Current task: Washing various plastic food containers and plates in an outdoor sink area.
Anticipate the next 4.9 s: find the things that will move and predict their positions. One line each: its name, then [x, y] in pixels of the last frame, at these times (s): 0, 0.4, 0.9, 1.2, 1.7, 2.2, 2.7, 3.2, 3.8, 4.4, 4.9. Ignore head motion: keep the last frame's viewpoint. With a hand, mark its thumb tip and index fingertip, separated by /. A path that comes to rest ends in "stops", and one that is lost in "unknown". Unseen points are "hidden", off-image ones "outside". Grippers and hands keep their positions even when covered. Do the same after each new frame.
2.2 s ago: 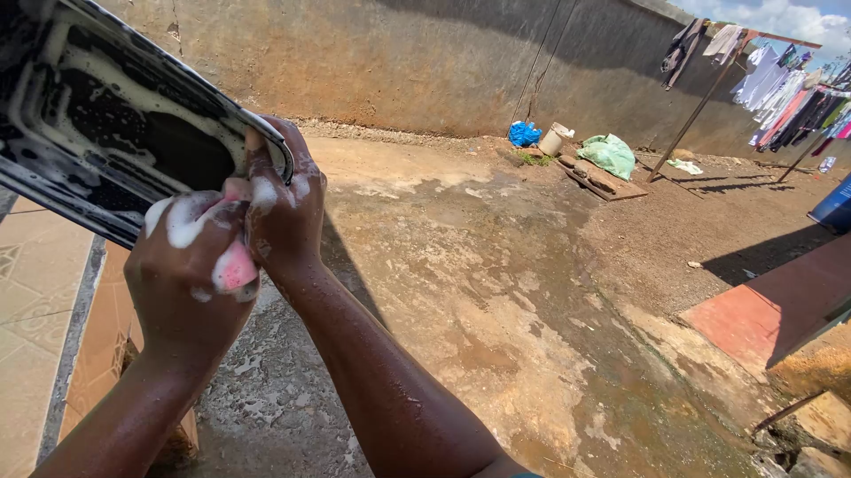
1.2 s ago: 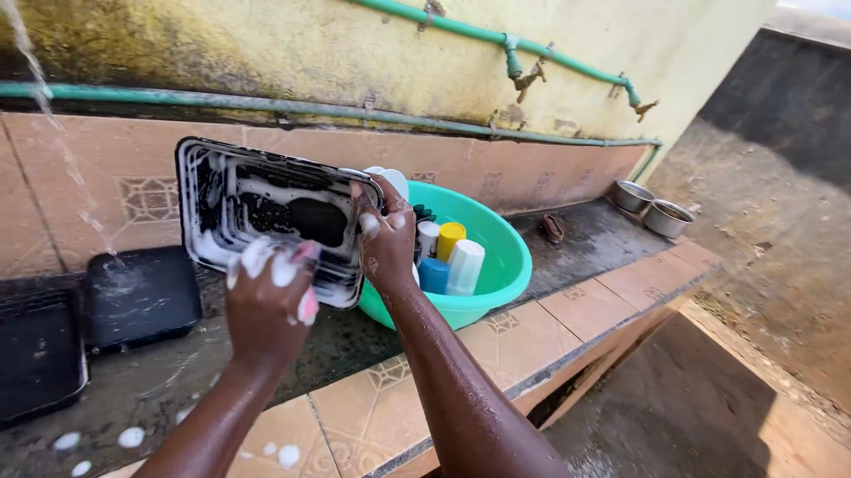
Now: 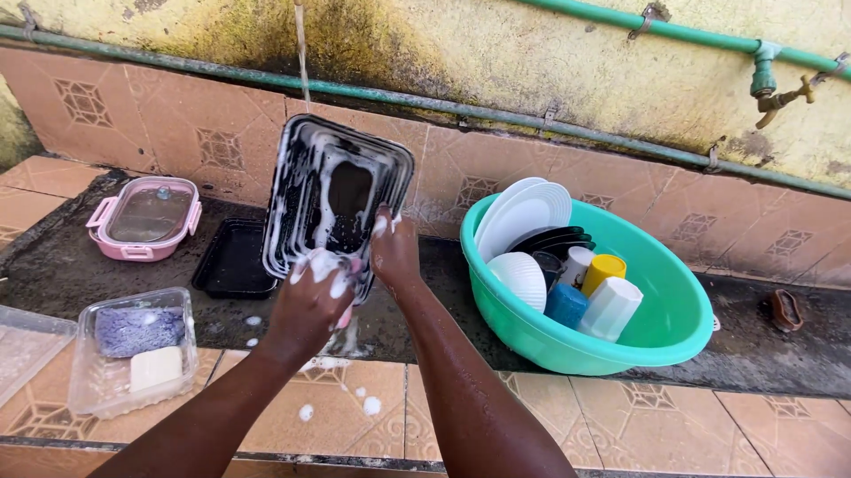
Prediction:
black plastic food container: [338, 206] [264, 198] [246, 211] [233, 210] [254, 218] [257, 214] [262, 216] [263, 219] [265, 219] [262, 228] [233, 224]
pink and green sponge: [343, 292] [292, 270] [245, 265] [235, 200] [273, 209] [297, 216] [300, 211] [269, 236] [302, 240] [274, 218] [240, 231]
left hand: [340, 299]/[352, 266] [297, 279]/[302, 258] [266, 272]/[257, 251] [257, 216]/[236, 190] [264, 223]/[278, 200] [286, 234]/[301, 208] [302, 237]/[314, 224] [269, 240]/[261, 230] [289, 248]/[288, 237] [276, 235]/[285, 218] [250, 236]/[243, 234]
right hand: [382, 208]/[378, 236] [308, 208]/[316, 205] [320, 187]/[315, 193] [318, 191]/[314, 201] [328, 201]/[317, 224] [332, 191]/[331, 205] [335, 198]/[334, 195] [307, 181]/[317, 190] [336, 191]/[326, 205] [337, 200]/[341, 231] [277, 184]/[284, 191]

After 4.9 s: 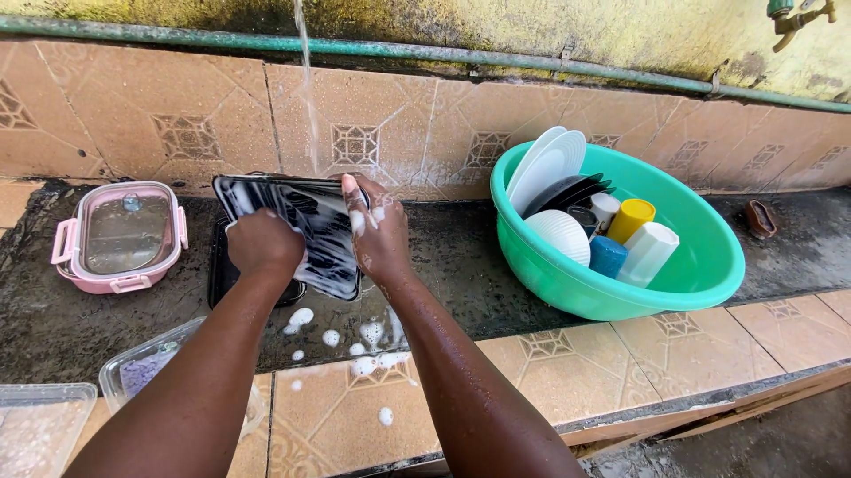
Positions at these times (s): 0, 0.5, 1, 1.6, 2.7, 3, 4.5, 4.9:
black plastic food container: [295, 231] [289, 217] [298, 232] [287, 231] [330, 228] [325, 201] [320, 216] [333, 237]
pink and green sponge: [273, 228] [330, 242] [329, 233] [362, 224] [341, 284] [332, 274] [355, 302] [316, 285]
left hand: [286, 233]/[276, 231] [335, 254]/[333, 231] [330, 237]/[332, 219] [368, 230]/[367, 218] [350, 297]/[345, 266] [341, 273]/[342, 253] [349, 301]/[364, 274] [310, 286]/[325, 270]
right hand: [347, 178]/[341, 181] [374, 175]/[367, 170] [396, 193]/[372, 196] [386, 187]/[358, 214] [404, 164]/[392, 167] [361, 197]/[384, 187] [398, 212]/[386, 225] [381, 224]/[383, 214]

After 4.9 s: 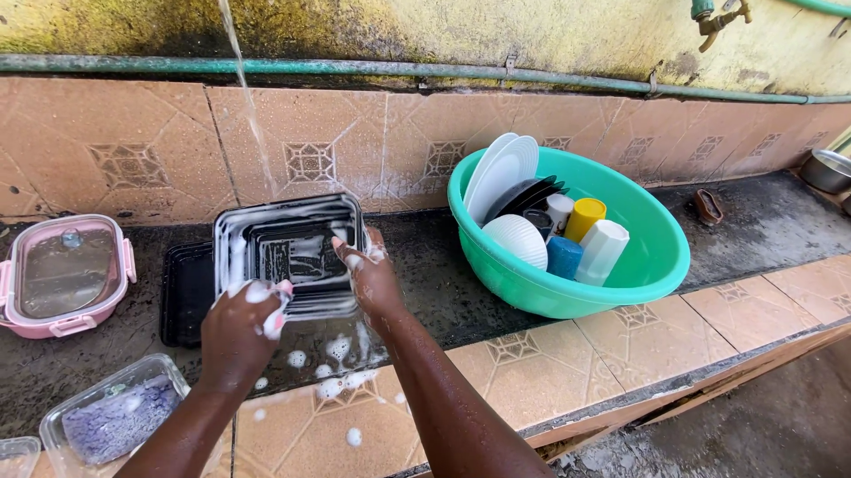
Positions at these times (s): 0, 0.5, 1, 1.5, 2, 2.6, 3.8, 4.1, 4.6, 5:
black plastic food container: [290, 258] [309, 236] [272, 230] [285, 267] [309, 224] [299, 237] [300, 306] [291, 310] [314, 296] [301, 306]
pink and green sponge: [277, 308] [316, 325] [311, 300] [304, 321] [326, 297] [312, 320] [297, 278] [332, 314] [325, 326] [343, 351]
left hand: [271, 309]/[286, 292] [312, 332]/[317, 305] [320, 309]/[315, 285] [302, 337]/[313, 314] [328, 301]/[332, 275] [307, 334]/[316, 308] [293, 283]/[297, 273] [335, 325]/[343, 295] [338, 346]/[321, 314] [364, 378]/[359, 318]
right hand: [339, 242]/[342, 231] [357, 241]/[347, 249] [329, 245]/[329, 240] [361, 231]/[352, 254] [348, 236]/[367, 243] [335, 249]/[350, 236] [371, 261]/[365, 268] [363, 263]/[346, 277] [376, 251]/[364, 269] [376, 251]/[371, 282]

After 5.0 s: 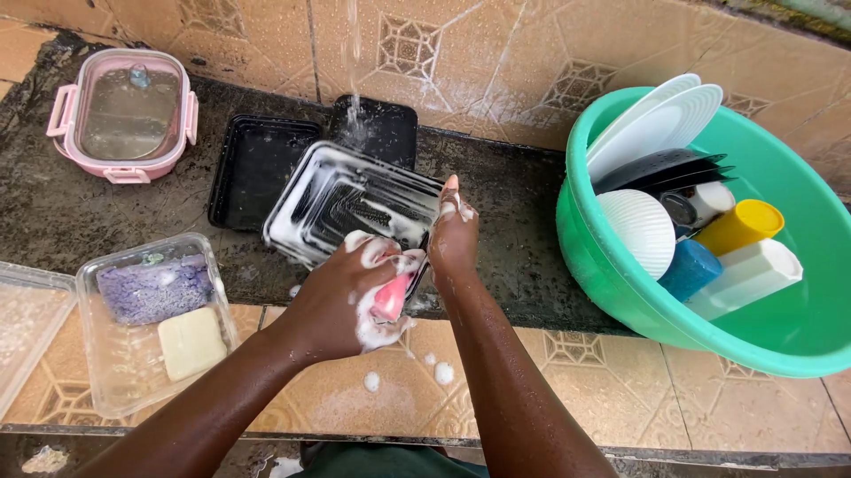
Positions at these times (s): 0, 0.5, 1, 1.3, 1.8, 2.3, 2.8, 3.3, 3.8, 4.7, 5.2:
black plastic food container: [356, 219] [371, 187] [393, 197] [359, 208] [386, 214] [383, 219] [377, 208] [381, 212] [388, 198] [376, 193] [380, 193]
pink and green sponge: [391, 292] [285, 163] [255, 152] [405, 212] [365, 179] [323, 150] [322, 131] [367, 197] [311, 157] [397, 182] [289, 152]
left hand: [405, 328]/[417, 261] [336, 148]/[338, 135] [286, 140]/[275, 142] [421, 198]/[407, 173] [383, 175]/[359, 161] [340, 152]/[320, 131] [364, 128]/[354, 124] [402, 189]/[393, 155] [325, 136]/[336, 138] [419, 182]/[425, 150] [302, 107]/[311, 112]
right hand: [456, 181]/[438, 215] [461, 201]/[397, 214] [494, 184]/[484, 181] [461, 172]/[453, 193] [477, 158]/[463, 202] [479, 160]/[465, 197] [449, 176]/[442, 217] [475, 154]/[451, 185] [499, 164]/[471, 182] [498, 160]/[481, 196] [505, 191]/[444, 181]

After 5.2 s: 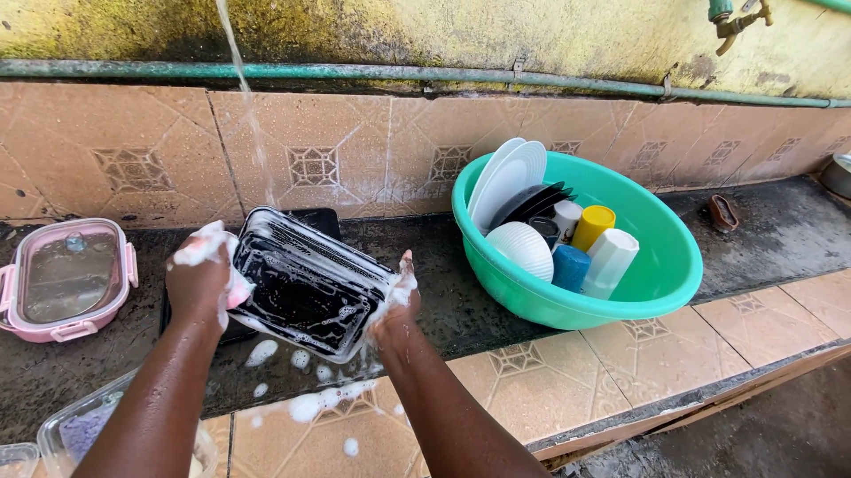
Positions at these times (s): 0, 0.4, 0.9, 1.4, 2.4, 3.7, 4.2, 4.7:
black plastic food container: [311, 284] [278, 285] [274, 296] [292, 296] [310, 287] [294, 282] [285, 274] [330, 264]
pink and green sponge: [223, 272] [348, 323] [343, 290] [299, 282] [236, 263] [255, 262] [316, 285] [283, 291]
left hand: [228, 234]/[237, 236] [370, 327]/[372, 284] [352, 322]/[352, 300] [300, 293]/[308, 266] [248, 271]/[254, 254] [276, 268]/[257, 245] [336, 344]/[342, 313] [292, 307]/[276, 271]
right hand: [412, 253]/[364, 260] [382, 268]/[347, 273] [357, 260]/[330, 271] [358, 254]/[351, 272] [374, 240]/[367, 248] [335, 246]/[321, 263] [352, 261]/[330, 261] [369, 281]/[352, 275]

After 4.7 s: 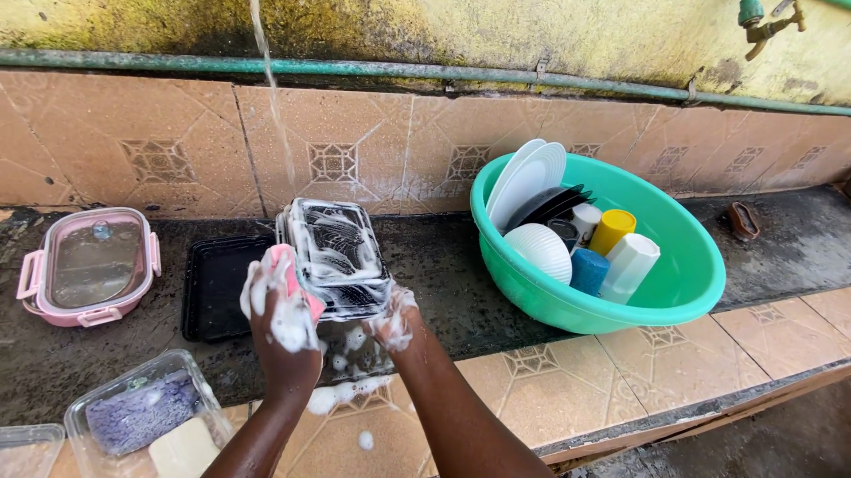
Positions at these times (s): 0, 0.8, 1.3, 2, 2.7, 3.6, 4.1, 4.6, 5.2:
black plastic food container: [335, 258] [353, 278] [394, 219] [370, 228] [412, 263] [382, 249] stops
pink and green sponge: [293, 281] [260, 245] [339, 263] [296, 289] [312, 334] [259, 344] [251, 323] [233, 319] [261, 242]
black plastic food container: [223, 289] [223, 289] [223, 289] [223, 289] [223, 289] [223, 289] [228, 240] [175, 218] [220, 216]
left hand: [302, 298]/[286, 261] [291, 240]/[273, 237] [360, 236]/[346, 240] [316, 265]/[298, 263] [320, 316]/[305, 315] [231, 334]/[242, 328] [229, 311]/[246, 305] [215, 301]/[230, 291] [253, 253]/[241, 238]
right hand: [374, 275]/[358, 269] [382, 257]/[366, 263] [375, 282]/[370, 254] [373, 320]/[368, 313] [351, 339]/[363, 321] [262, 290]/[255, 302] [250, 261]/[259, 268] [235, 246]/[223, 244] [298, 234]/[301, 241]

